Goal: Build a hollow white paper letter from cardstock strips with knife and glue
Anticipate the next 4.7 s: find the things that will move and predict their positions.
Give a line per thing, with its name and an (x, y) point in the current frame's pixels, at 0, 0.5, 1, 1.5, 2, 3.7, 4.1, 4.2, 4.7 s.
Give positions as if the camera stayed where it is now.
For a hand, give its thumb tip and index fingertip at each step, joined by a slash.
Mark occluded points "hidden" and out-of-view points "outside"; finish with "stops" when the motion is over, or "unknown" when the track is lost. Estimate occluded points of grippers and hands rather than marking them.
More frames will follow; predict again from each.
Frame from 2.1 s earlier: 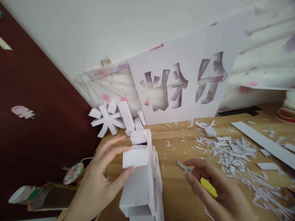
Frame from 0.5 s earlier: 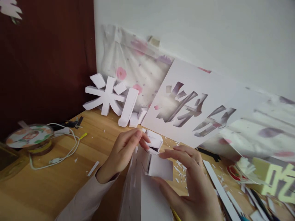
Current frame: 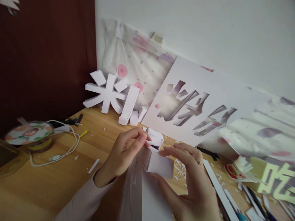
hollow white paper letter: (147, 183) (155, 192) (158, 193) (158, 189) (158, 185) hidden hidden hidden (163, 180)
left hand: (145, 133)/(149, 143) (157, 160)/(151, 136) (156, 162)/(149, 139) (159, 163)/(150, 140) (157, 160)/(152, 139) unknown
right hand: (159, 170)/(162, 153) (173, 149)/(171, 145) (173, 155)/(174, 140) (173, 155)/(172, 142) (169, 154)/(168, 142) unknown

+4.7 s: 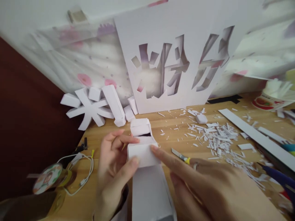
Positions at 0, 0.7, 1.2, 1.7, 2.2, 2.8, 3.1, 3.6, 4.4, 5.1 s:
hollow white paper letter: (148, 175) (144, 192) (143, 192) (143, 192) (146, 190) (144, 193) (145, 192) (142, 194) (140, 192) (140, 192)
left hand: (138, 153)/(123, 133) (130, 158)/(116, 137) (130, 157)/(115, 138) (129, 159)/(116, 139) (125, 152)/(116, 138) (129, 159)/(112, 140) (128, 159)/(112, 140) (111, 158)/(112, 142) (93, 168)/(106, 165) (108, 154)/(114, 146)
right hand: (179, 172)/(153, 149) (167, 167)/(148, 151) (179, 166)/(146, 150) (176, 166)/(144, 148) (172, 163)/(147, 151) (176, 167)/(147, 159) (174, 166)/(148, 159) (168, 162)/(146, 158) (185, 156)/(168, 142) (185, 164)/(174, 152)

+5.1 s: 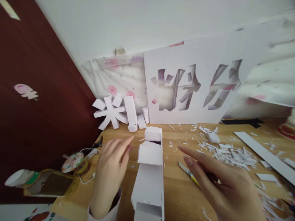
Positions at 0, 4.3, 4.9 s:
right hand: (186, 160)/(178, 151) outside/(191, 195) unknown

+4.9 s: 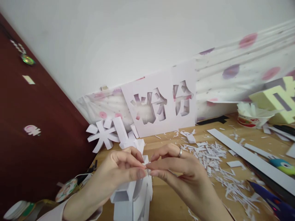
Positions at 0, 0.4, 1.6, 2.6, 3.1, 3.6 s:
hollow white paper letter: (135, 187) (135, 187) (135, 187) (144, 177) stops
left hand: (149, 169)/(145, 171) (153, 156)/(163, 153) (100, 149)/(110, 147) (118, 150)/(125, 151) stops
right hand: (149, 170)/(143, 171) (157, 155)/(147, 153) (130, 159)/(120, 155) (129, 156)/(120, 159) (131, 159)/(124, 163) (129, 160)/(124, 159)

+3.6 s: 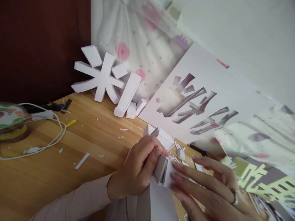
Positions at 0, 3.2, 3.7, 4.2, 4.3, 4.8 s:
hollow white paper letter: (154, 193) (137, 185) (127, 184) (125, 183) (128, 185) (133, 193)
left hand: (159, 148)/(168, 158) (157, 171)/(183, 173) (167, 183)/(173, 168) (168, 188)/(170, 162) (169, 188)/(174, 165) (179, 206)/(188, 182)
right hand: (176, 184)/(170, 179) (202, 208)/outside unknown

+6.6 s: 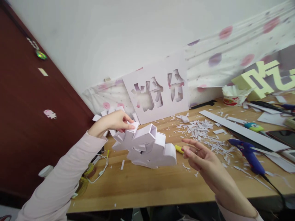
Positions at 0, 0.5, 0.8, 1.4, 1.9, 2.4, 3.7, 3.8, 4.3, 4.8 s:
hollow white paper letter: (145, 147) (146, 146) (145, 143) (148, 142) (147, 141) (142, 140) (137, 141) (136, 142) (132, 141) (131, 142)
left hand: (136, 130)/(134, 127) (137, 129)/(133, 128) (135, 122)/(134, 128) (134, 138)/(134, 125) (140, 139)/(137, 122) (141, 137)/(140, 123) (139, 137)/(133, 118) (136, 137)/(130, 116) (126, 121)/(124, 123) (124, 129)/(124, 130)
right hand: (186, 145)/(184, 141) (198, 137)/(196, 144) (187, 136)/(191, 132) (189, 126)/(192, 131) (150, 126)/(148, 121) (144, 127)/(142, 124) (140, 131)/(135, 130) (140, 134)/(133, 131) (142, 139)/(134, 132) (140, 139)/(134, 132)

